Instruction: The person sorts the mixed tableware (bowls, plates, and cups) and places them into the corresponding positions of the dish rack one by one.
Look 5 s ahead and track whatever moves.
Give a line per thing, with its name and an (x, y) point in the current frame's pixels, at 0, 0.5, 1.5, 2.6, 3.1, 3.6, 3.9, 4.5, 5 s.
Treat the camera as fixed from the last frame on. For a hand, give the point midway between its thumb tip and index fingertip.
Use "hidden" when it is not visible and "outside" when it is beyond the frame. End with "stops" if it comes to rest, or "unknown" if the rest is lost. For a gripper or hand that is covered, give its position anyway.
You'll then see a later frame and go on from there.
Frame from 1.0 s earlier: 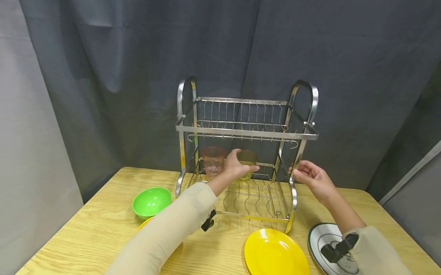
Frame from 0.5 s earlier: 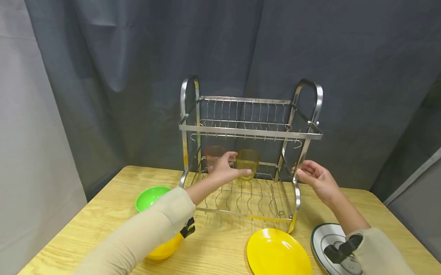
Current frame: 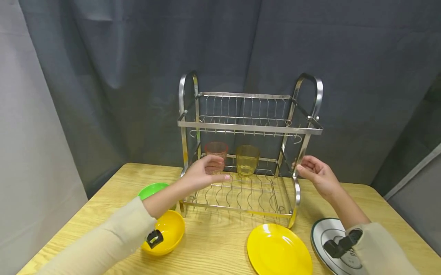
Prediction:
yellow bowl: (163, 233) (163, 233) (163, 233) (163, 233) (162, 232) (163, 233) (170, 228) (183, 219) (188, 205)
left hand: (232, 167) (195, 170) (158, 189) (158, 211) (161, 223) (159, 222) (164, 219) (176, 207) (180, 195)

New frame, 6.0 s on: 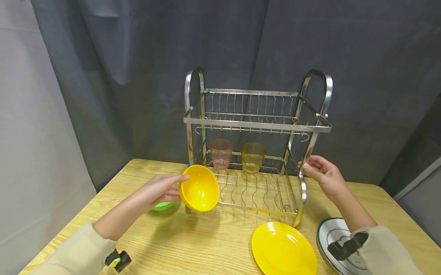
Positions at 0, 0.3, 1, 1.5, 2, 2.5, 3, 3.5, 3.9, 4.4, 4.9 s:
yellow bowl: (200, 188) (202, 186) (205, 178) (208, 176) (213, 180) (214, 182) stops
left hand: (195, 177) (198, 174) (206, 166) (213, 164) (220, 170) (224, 171) (224, 171) (221, 171) (213, 168) (194, 170) (176, 173)

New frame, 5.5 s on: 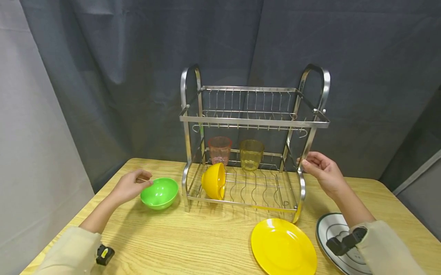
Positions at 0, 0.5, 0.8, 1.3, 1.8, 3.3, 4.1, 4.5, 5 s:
green bowl: (159, 193) (159, 193) (160, 194) (160, 195) (159, 195) (151, 186) (154, 185) (152, 189) (153, 194)
left hand: (161, 178) (155, 185) (155, 189) (158, 192) (155, 194) (146, 181) (152, 181) (152, 180) (155, 185)

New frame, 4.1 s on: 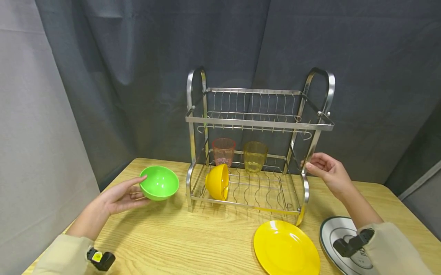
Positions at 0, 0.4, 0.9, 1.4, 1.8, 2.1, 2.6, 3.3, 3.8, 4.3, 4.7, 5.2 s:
green bowl: (159, 183) (157, 187) (158, 193) (160, 191) (161, 188) (163, 187) (167, 185) (180, 181) (203, 174) (223, 169) (231, 170) (237, 171)
left hand: (157, 180) (157, 179) (160, 184) (161, 184) (161, 182) (162, 180) (165, 178) (179, 174) (199, 166) (217, 160) (225, 160) (237, 159)

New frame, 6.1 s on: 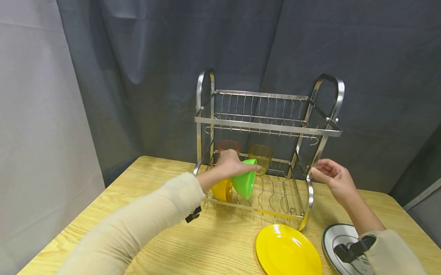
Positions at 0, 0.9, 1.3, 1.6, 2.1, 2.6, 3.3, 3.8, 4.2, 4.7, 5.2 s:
green bowl: (245, 179) (246, 184) (245, 187) stops
left hand: (255, 168) (261, 176) (261, 177) (257, 178) (255, 177) (253, 171) (227, 163) (207, 152) (201, 143) (204, 141) (206, 141)

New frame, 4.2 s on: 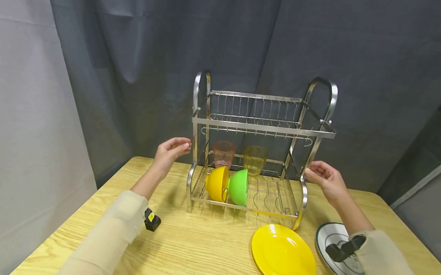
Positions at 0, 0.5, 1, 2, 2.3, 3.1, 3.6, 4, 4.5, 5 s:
right hand: (310, 169) (310, 169) (310, 169) (311, 167) (315, 172) (343, 191) (346, 207) (328, 218) (311, 229) (306, 235)

